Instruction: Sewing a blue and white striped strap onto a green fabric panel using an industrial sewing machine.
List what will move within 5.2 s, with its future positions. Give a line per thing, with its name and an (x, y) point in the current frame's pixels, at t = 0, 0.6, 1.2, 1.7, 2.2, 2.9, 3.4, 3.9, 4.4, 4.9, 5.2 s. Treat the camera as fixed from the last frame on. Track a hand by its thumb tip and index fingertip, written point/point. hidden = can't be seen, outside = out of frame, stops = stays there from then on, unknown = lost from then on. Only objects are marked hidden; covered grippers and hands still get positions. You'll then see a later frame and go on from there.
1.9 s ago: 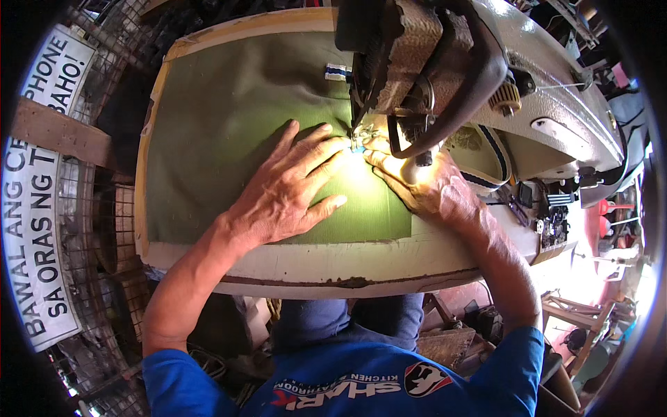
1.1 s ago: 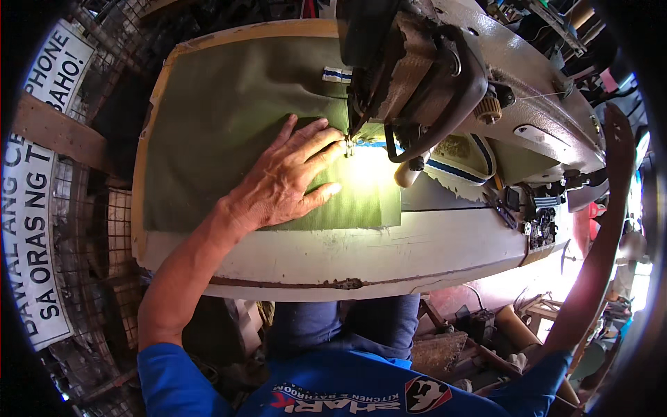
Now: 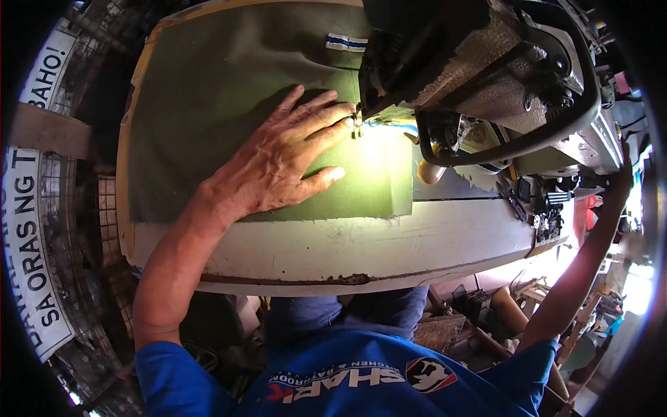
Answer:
green fabric panel: (255, 115) (247, 159) (312, 217) (313, 205) (308, 201) (313, 202) (310, 197) (311, 197) (313, 198) stops
blue and white striped strap: (396, 126) (471, 121) (299, 58) (292, 60) (293, 60) (291, 53) stops
sewing machine handwheel: (623, 162) (613, 153) (619, 167) (619, 167) (619, 167) (619, 167) (613, 155) (614, 156) (613, 157) (614, 156) (619, 168)
left hand: (335, 169)/(349, 122) (354, 171)/(344, 122) (322, 168)/(343, 143) (309, 142)/(322, 103) (331, 174)/(352, 149) (332, 158)/(351, 136) (332, 155)/(350, 129) (334, 151)/(349, 127) (354, 166)/(350, 131) (356, 169)/(352, 140) (355, 164)/(353, 135)
right hand: (614, 164)/(622, 138) (604, 170)/(601, 163) (415, 214)/(419, 198) (366, 178)/(360, 152) (364, 184)/(362, 149) (515, 199)/(526, 170) (608, 109)/(604, 97) (608, 111)/(603, 100) (606, 118)/(604, 110) (614, 136)/(612, 123) (609, 210)/(620, 196)

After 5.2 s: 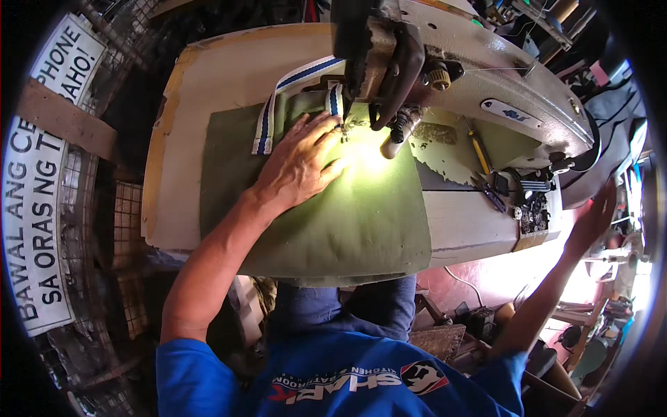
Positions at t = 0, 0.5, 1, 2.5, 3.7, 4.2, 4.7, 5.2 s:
green fabric panel: (315, 193) (324, 206) (406, 189) (395, 190) (397, 186) (399, 180) (400, 182) (404, 187)
blue and white striped strap: (292, 78) (290, 80) (200, 126) (202, 115) (197, 116) stops
left hand: (345, 164)/(343, 142) (344, 158)/(342, 133) (325, 147)/(330, 142) (320, 161)/(340, 142) (329, 151)/(337, 131) (331, 151)/(338, 128) (331, 154)/(336, 132) (325, 111)/(339, 96)
right hand: (591, 191)/(600, 176) (379, 287)/(379, 268) (488, 125)/(480, 97) (380, 183)/(378, 170) (585, 102)/(583, 96) (592, 128)/(588, 110) (599, 138)/(598, 127) (485, 249)/(495, 232)

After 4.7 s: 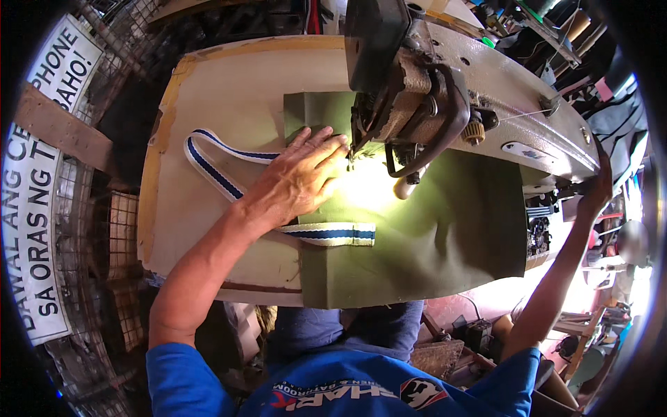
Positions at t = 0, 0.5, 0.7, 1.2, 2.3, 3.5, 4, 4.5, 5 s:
green fabric panel: (406, 211) (409, 214) (383, 203) (345, 137) (344, 137) (338, 126) (338, 129) (280, 168) (278, 173)
blue and white striped strap: (191, 142) (194, 139) (196, 169) (365, 333) (370, 330) (370, 329) (371, 328) (465, 221) (482, 187)
left hand: (336, 180)/(341, 157) (330, 133)/(345, 117) (319, 153)/(329, 122) (332, 197)/(329, 171) (343, 207)/(347, 168) (341, 195)/(342, 149) (335, 159)/(341, 128) (312, 231)/(283, 188) (337, 203)/(341, 169)
right hand: (603, 158)/(602, 146) (487, 272)/(497, 255) (477, 244)/(476, 223) (418, 167)/(411, 146) (385, 200)/(384, 191) (587, 125)/(585, 111) (604, 164)/(602, 150) (463, 228)/(467, 199) (496, 207)/(509, 185)

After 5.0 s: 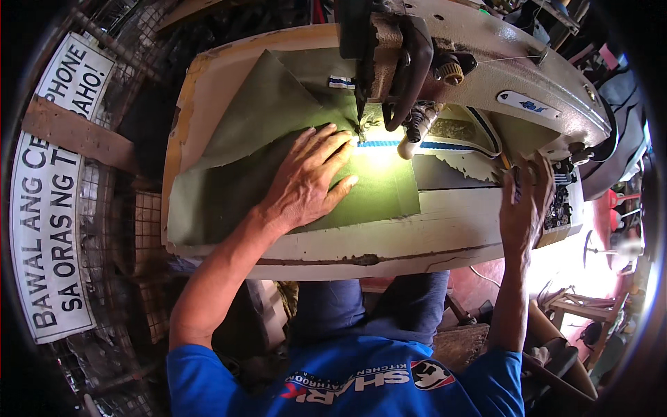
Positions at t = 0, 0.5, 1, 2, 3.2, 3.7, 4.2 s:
green fabric panel: (292, 151) (292, 150) (292, 148) (289, 146) (289, 142) (288, 136) (288, 135)
right hand: (511, 177)/(521, 152) (527, 181)/(550, 165) (532, 185)/(546, 170) (531, 189)/(538, 174) (410, 179)/(408, 159) (538, 188)/(556, 170) (539, 190)/(551, 174)

